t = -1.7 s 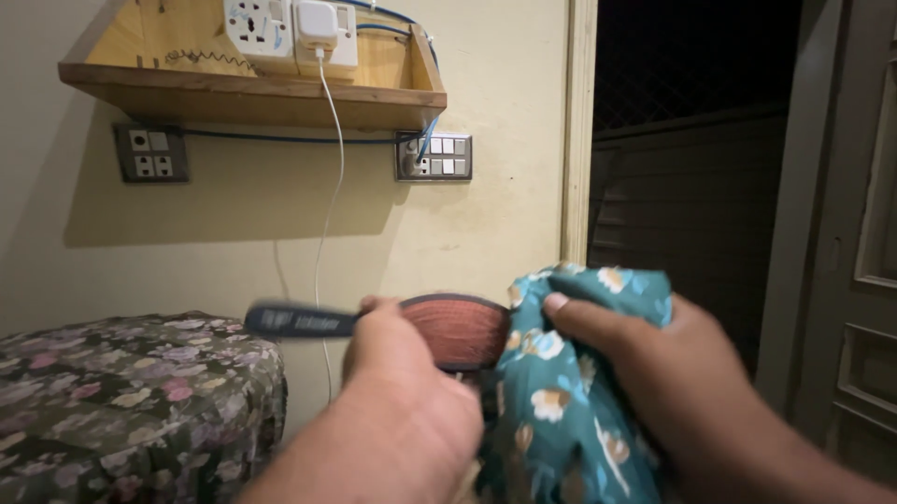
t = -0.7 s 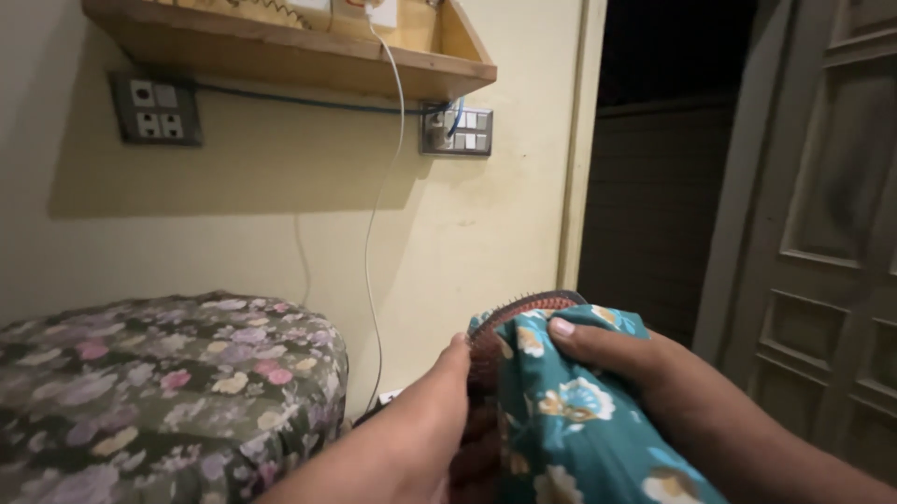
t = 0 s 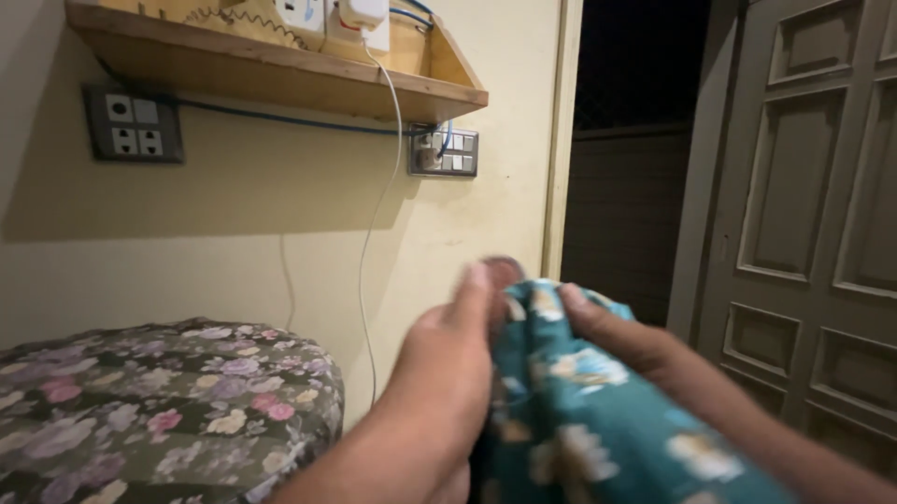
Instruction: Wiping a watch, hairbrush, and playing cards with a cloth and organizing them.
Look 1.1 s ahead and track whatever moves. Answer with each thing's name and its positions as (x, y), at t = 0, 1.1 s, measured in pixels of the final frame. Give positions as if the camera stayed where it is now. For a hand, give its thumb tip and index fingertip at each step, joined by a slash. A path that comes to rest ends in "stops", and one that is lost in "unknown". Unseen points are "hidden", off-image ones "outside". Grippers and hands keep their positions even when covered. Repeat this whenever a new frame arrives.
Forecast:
black hairbrush with reddish cushion: (499, 277) (429, 267)
teal floral cloth: (589, 406) (559, 415)
left hand: (489, 268)/(533, 316) (360, 196)/(409, 237)
right hand: (565, 300)/(532, 334) (545, 354)/(545, 372)

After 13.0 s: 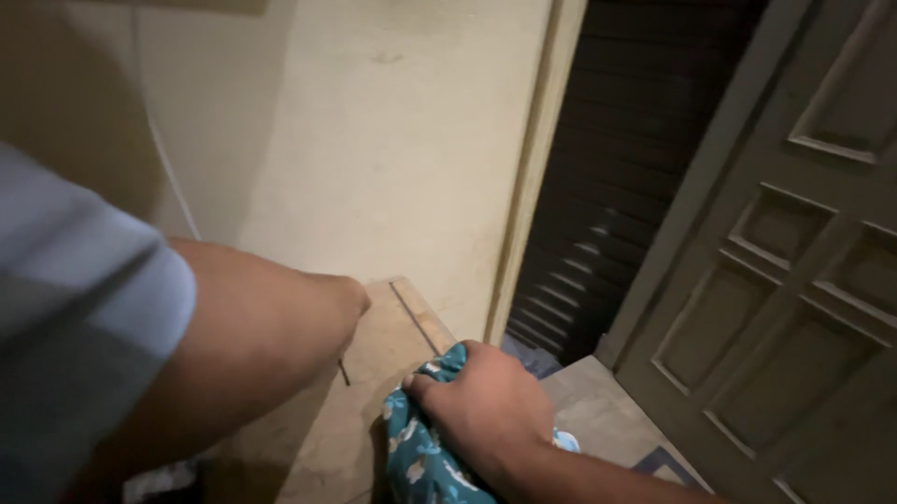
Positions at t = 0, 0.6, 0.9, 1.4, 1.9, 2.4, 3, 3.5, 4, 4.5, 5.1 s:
teal floral cloth: (425, 441) (422, 446) (400, 434) (476, 421) (415, 440) (384, 471) (415, 453) (388, 487) hidden hidden hidden
deck of playing cards: hidden (342, 283) (339, 297) (245, 398) (161, 457) (304, 415) (294, 440) (302, 438) (222, 411) (54, 353) outside
left hand: (362, 417)/(300, 411) (385, 290)/(315, 290) (359, 277)/(354, 302) (224, 351)/(256, 320) (33, 291)/(151, 332) (212, 356)/(278, 374) (197, 341)/(260, 377) (205, 334)/(270, 342) (128, 287)/(281, 325) outside/(68, 218) unknown
right hand: (409, 382)/(450, 378) (409, 387)/(450, 387) (388, 384)/(433, 378) (500, 329)/(526, 367) (442, 86)/(443, 245) (398, 154)/(454, 287) (412, 182)/(502, 301) (347, 144)/(462, 273) unknown

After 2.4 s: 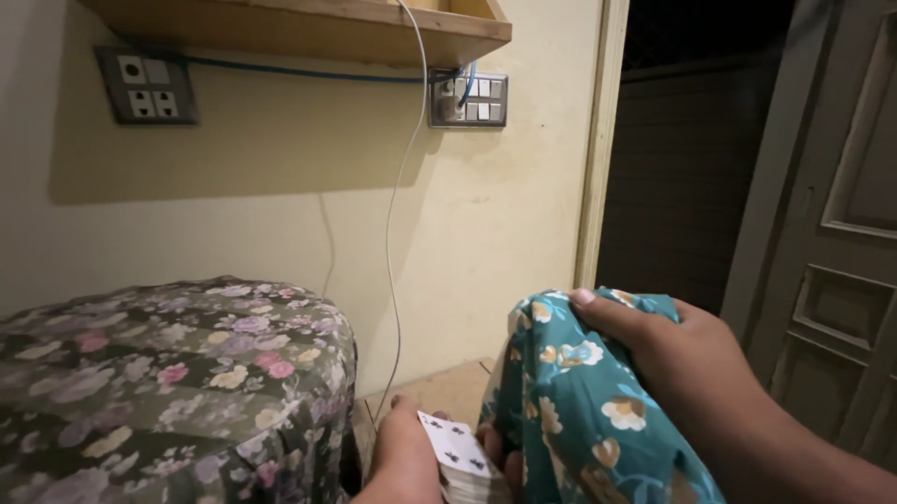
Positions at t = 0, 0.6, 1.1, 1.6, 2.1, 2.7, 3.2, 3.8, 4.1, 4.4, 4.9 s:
teal floral cloth: (589, 406) (596, 401) (598, 402) (529, 412) (576, 410) (565, 420) (535, 429) (556, 395) (545, 393) (593, 368) (578, 421)
deck of playing cards: (461, 455) (469, 464) (478, 459) (458, 426) (432, 381) (406, 343) (405, 343) hidden hidden hidden (432, 362)
left hand: (400, 414)/(438, 427) (404, 400)/(441, 424) (418, 392)/(446, 399) (420, 359)/(475, 379) (375, 325)/(423, 326) (321, 276)/(383, 279) (338, 283)/(397, 283) (356, 290)/(491, 324) (330, 285)/(428, 332) (350, 276)/(458, 324) (402, 307)/(413, 308)
right hand: (584, 298)/(597, 340) (589, 306)/(615, 345) (581, 299)/(603, 334) (470, 342)/(503, 351) (501, 351)/(521, 350) (526, 350)/(546, 319) (480, 379)/(504, 351) (444, 333)/(473, 324) (491, 421)/(510, 391) (481, 314)/(502, 309) (526, 381)/(549, 373)

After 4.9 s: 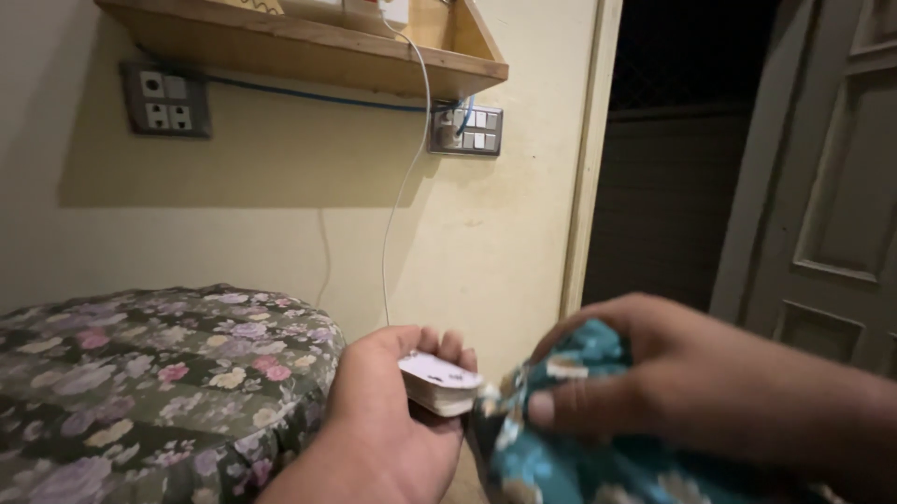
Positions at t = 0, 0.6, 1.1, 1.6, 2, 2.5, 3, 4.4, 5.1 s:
teal floral cloth: (582, 441) (642, 394) (572, 435) (581, 390) (600, 433) (573, 428) (581, 399) (651, 405) (601, 424)
deck of playing cards: (440, 382) (484, 391) (438, 365) (455, 398) (446, 398) hidden hidden (430, 349) (413, 318)
left hand: (414, 327)/(424, 329) (458, 326)/(508, 343) (424, 332)/(474, 343) (428, 339)/(472, 339) (415, 351)/(451, 358) (440, 335)/(490, 342) (415, 323)/(486, 332) (495, 336)/(398, 229) (402, 243)/(415, 263)
right hand: (536, 401)/(554, 395) (577, 293)/(602, 312) (510, 379)/(515, 370) (499, 291)/(522, 302) (520, 372)/(526, 360) (506, 354)/(512, 353) (506, 303)/(525, 311) (557, 330)/(562, 318) (539, 353)/(537, 345)

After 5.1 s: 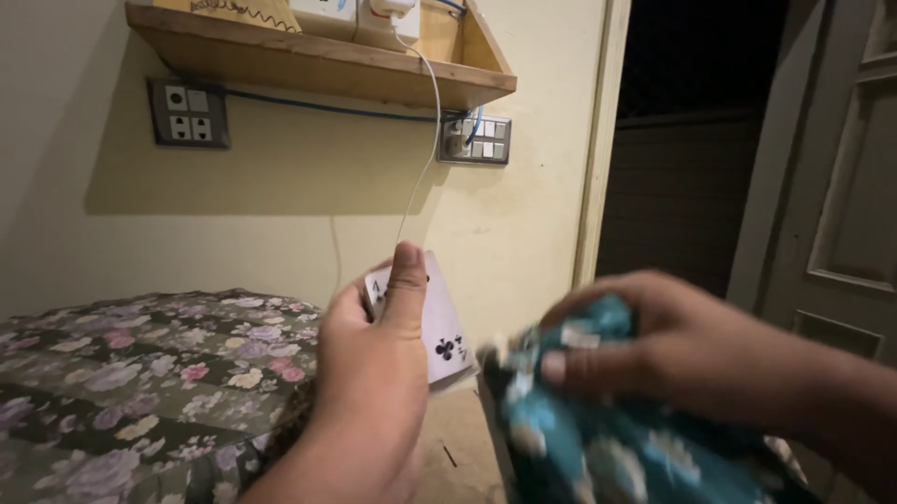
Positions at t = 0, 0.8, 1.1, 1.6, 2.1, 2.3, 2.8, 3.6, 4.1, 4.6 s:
teal floral cloth: (610, 427) (569, 440) (610, 412) (602, 416) (607, 383) (597, 415) (600, 372) (575, 397) (650, 367) (693, 343)
deck of playing cards: (428, 322) (438, 347) (446, 354) (453, 365) (478, 374) (458, 348) (476, 352) (449, 356) (518, 347) (546, 378)
left hand: (419, 250)/(430, 269) (371, 302)/(406, 308) (396, 299)/(423, 308) (401, 316)/(436, 328) (431, 317)/(449, 323) (414, 302)/(440, 303) (440, 295)/(475, 299) (457, 294)/(514, 323) (511, 268)/(597, 298) (525, 287)/(561, 302)
right hand: (550, 357)/(548, 350) (522, 385)/(529, 377) (542, 327)/(556, 331) (529, 332)/(549, 335) (551, 270)/(565, 279) (545, 313)/(557, 329) (539, 255)/(548, 277) (536, 341)/(534, 342) (588, 287)/(571, 288) (620, 253)/(602, 257)

